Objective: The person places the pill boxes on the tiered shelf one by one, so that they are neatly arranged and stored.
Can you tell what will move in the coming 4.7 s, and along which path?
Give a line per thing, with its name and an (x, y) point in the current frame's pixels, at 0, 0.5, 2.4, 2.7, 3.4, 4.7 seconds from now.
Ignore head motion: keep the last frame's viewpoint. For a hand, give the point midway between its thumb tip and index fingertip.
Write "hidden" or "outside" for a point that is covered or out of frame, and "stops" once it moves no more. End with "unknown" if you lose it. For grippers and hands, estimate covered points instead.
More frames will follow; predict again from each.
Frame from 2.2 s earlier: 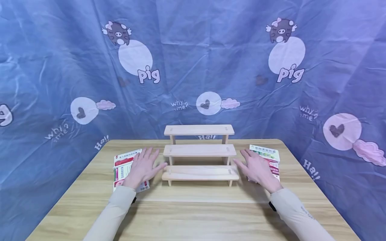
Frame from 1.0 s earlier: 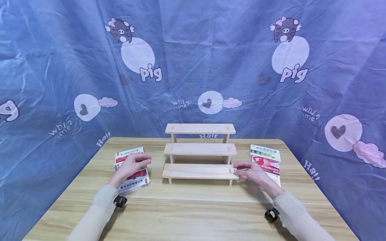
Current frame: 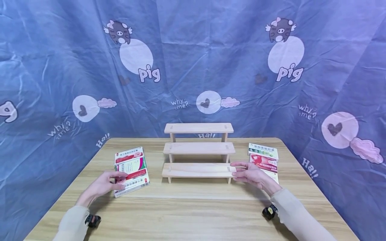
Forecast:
red and white pill box: (132, 181) (132, 181) (137, 175) (138, 169) (140, 155) (151, 141)

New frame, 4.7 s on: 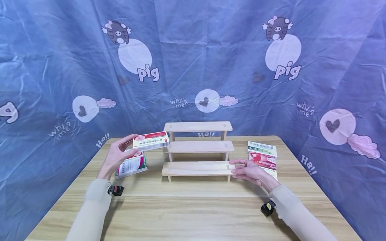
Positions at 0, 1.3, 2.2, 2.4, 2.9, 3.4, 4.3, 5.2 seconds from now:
red and white pill box: (151, 140) (174, 130) (192, 126) (195, 125) (202, 124) (208, 123) stops
left hand: (138, 143) (164, 135) (183, 130) (186, 128) (196, 127) (202, 125) stops

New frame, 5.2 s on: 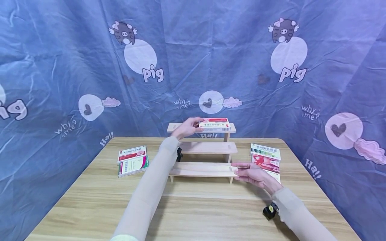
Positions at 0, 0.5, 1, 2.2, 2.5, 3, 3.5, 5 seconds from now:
left hand: (208, 124) (207, 123) (200, 119) (177, 133) (169, 137) (155, 145) (145, 154) (130, 166)

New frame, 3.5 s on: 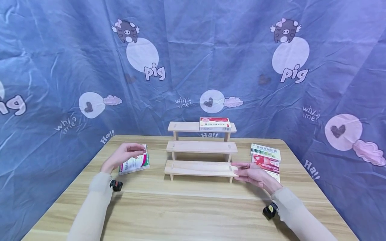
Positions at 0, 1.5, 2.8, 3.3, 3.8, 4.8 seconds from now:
white, magenta and green pill box: (134, 163) (135, 162) (135, 163) (137, 164) (139, 164) (144, 149)
left hand: (145, 152) (130, 164) (129, 167) (131, 169) (133, 168) (136, 154)

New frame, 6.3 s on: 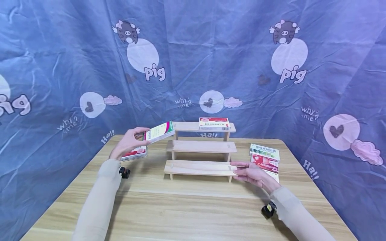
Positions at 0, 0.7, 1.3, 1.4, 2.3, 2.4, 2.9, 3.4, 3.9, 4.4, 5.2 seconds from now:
white, magenta and green pill box: (159, 132) (167, 127) (175, 124) (177, 124) (184, 124) stops
left hand: (152, 137) (161, 132) (169, 129) (171, 128) (176, 126) (175, 125) (176, 123) (177, 123) (177, 123) (171, 121) (159, 130)

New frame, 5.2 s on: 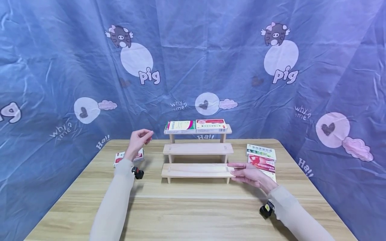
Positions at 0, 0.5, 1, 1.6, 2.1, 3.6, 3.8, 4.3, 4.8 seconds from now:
red and white pill box: (129, 157) (129, 157) (129, 157) (130, 157) (131, 157) (134, 154) (135, 155) (137, 153) (140, 153)
left hand: (155, 134) (146, 141) (133, 148) (126, 155) (128, 157) (129, 160) (127, 160) stops

